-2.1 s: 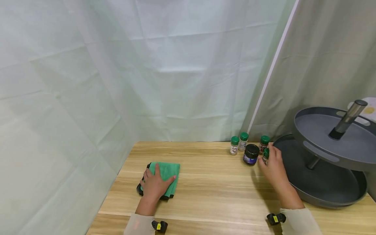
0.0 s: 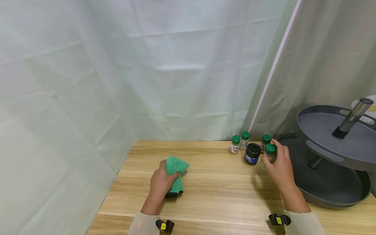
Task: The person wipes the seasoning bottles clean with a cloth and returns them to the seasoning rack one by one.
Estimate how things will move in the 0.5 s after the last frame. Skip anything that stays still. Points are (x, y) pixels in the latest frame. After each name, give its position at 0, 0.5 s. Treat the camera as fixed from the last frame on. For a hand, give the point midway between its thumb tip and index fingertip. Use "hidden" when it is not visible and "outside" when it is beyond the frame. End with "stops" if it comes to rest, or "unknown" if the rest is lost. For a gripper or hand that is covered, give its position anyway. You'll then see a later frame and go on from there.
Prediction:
green cloth with black trim: (176, 175) (186, 171)
green-capped seasoning bottle with white label: (269, 153) (253, 156)
left hand: (166, 167) (178, 161)
right hand: (264, 148) (247, 152)

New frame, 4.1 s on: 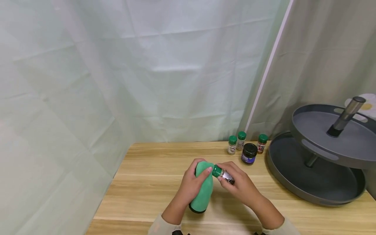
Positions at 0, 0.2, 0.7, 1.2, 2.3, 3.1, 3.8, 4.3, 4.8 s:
green-capped seasoning bottle with white label: (224, 174) (224, 175) (221, 180) (223, 176) (221, 182) (224, 176) (221, 182) (222, 174) (223, 175)
right hand: (211, 172) (211, 174) (207, 180) (210, 175) (206, 181) (211, 175) (207, 182) (211, 173) (216, 166)

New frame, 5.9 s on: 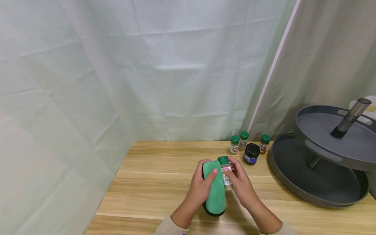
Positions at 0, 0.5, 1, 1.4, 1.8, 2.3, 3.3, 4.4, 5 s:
green cloth with black trim: (214, 188) (220, 193) (220, 195) (215, 187) (213, 185) (219, 196) (213, 187) (211, 185) (218, 196)
green-capped seasoning bottle with white label: (226, 172) (231, 171) (233, 168) (226, 170) (224, 172) (234, 166) (226, 171) (223, 175) (233, 170)
left hand: (210, 166) (217, 171) (220, 174) (209, 165) (207, 164) (220, 175) (210, 166) (206, 164) (218, 175)
right hand: (218, 163) (229, 159) (228, 159) (222, 161) (219, 163) (230, 158) (221, 161) (218, 164) (230, 159)

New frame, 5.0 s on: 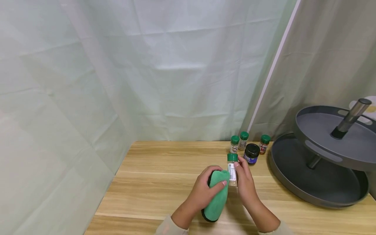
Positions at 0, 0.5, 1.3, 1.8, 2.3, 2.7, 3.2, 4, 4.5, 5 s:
green cloth with black trim: (217, 196) (214, 190) (217, 195) (214, 189) (211, 187) (217, 197) (213, 190) (215, 191) (215, 192) (210, 186)
green-capped seasoning bottle with white label: (233, 170) (227, 173) (232, 171) (227, 173) (225, 176) (234, 170) (227, 174) (228, 173) (229, 172) (223, 176)
left hand: (218, 175) (211, 168) (218, 174) (211, 168) (208, 166) (220, 177) (212, 168) (214, 170) (215, 170) (207, 165)
right hand: (229, 159) (223, 161) (228, 160) (222, 162) (217, 165) (228, 160) (221, 163) (223, 163) (227, 161) (217, 165)

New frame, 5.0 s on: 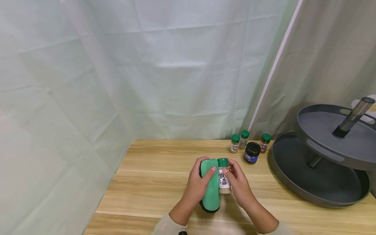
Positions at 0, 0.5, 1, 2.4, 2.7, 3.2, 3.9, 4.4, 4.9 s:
green cloth with black trim: (210, 185) (217, 194) (213, 188) (214, 189) (214, 188) (214, 189) (215, 192) (212, 188) (216, 194)
green-capped seasoning bottle with white label: (224, 176) (233, 169) (227, 173) (238, 161) stops
left hand: (208, 164) (219, 173) (212, 167) (213, 167) (210, 166) (211, 167) (214, 170) (210, 166) (216, 171)
right hand: (218, 164) (227, 159) (222, 162) (232, 155) (230, 156) (230, 157) (232, 155) stops

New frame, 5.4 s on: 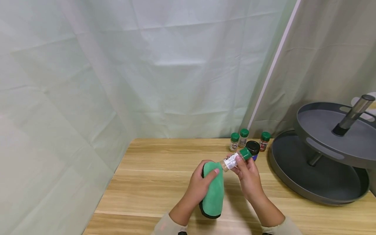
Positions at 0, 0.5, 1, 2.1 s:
green-capped seasoning bottle with white label: (236, 160) (234, 160) (236, 160) (264, 149)
right hand: (231, 154) (230, 155) (230, 154) (256, 147)

